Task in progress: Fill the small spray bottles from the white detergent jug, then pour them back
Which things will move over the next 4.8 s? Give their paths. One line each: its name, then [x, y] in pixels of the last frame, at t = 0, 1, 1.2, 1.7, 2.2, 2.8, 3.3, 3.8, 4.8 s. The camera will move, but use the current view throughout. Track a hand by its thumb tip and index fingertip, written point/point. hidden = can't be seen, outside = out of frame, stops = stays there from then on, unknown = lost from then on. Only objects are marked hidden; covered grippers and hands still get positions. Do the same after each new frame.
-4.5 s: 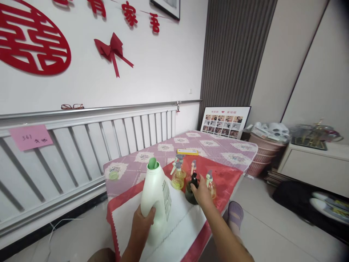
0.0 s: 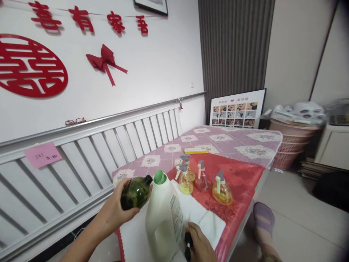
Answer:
dark green round bottle: [136, 193] [138, 190] [138, 189] [139, 187] [140, 186] [140, 185] [141, 185] stops
left hand: [135, 206]/[130, 178] [137, 200]/[135, 174] [138, 199]/[136, 176] [139, 197]/[138, 175] [139, 196]/[138, 173] [139, 195]/[139, 173] [139, 194]/[139, 172] [141, 193]/[141, 171] [142, 192]/[142, 172]

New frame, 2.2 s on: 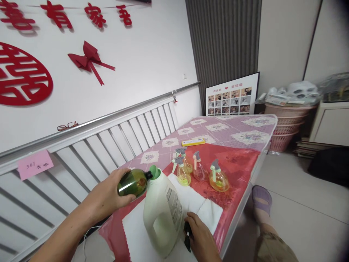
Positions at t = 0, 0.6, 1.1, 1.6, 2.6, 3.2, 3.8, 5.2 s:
left hand: [132, 193]/[131, 171] [133, 192]/[132, 171] [132, 191]/[133, 169] [134, 190]/[134, 168] [134, 189]/[135, 169] [135, 189]/[136, 169] stops

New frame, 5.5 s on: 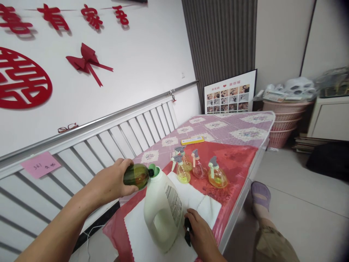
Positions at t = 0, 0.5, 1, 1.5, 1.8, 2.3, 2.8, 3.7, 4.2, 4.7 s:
dark green round bottle: [137, 176] [137, 175] [137, 174] [138, 173] [139, 172] [138, 170] [139, 167] [133, 177] [133, 206] [143, 247]
black pump head with tube: [188, 229] [187, 229] [188, 229] [188, 229] [188, 229] [187, 228] [188, 228] [188, 228] [193, 222] [234, 204]
left hand: [136, 185]/[133, 168] [137, 183]/[136, 166] [138, 181]/[137, 164] [138, 180]/[136, 164] [140, 179]/[138, 164] [142, 174]/[140, 161] [144, 171]/[142, 156] [132, 187]/[132, 166] [127, 214]/[124, 196] outside/[138, 227]
right hand: [196, 230]/[183, 216] [196, 231]/[183, 216] [195, 229]/[183, 216] [194, 228]/[183, 216] [195, 229]/[183, 216] [195, 228]/[183, 216] [196, 230]/[183, 216] [197, 231]/[183, 215] [192, 220]/[186, 209] [215, 195]/[221, 185]

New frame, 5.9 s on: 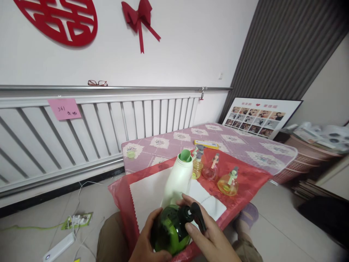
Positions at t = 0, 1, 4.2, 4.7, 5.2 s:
dark green round bottle: [170, 231] [172, 232] hidden hidden [154, 219]
black pump head with tube: [194, 214] [192, 213] hidden hidden [162, 199]

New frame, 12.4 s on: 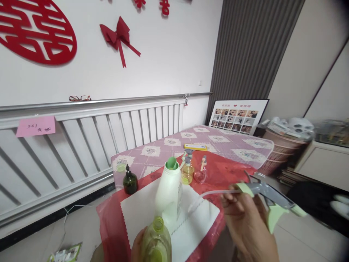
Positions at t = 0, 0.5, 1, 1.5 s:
wide yellow spray bottle: hidden [137, 203] [145, 174] [152, 175]
grey and green trigger spray head: [270, 197] [219, 187] [207, 190] [204, 188]
right hand: [241, 190]/[245, 189] [207, 188]/[208, 191] [199, 193]/[198, 192] [197, 190]/[196, 191]

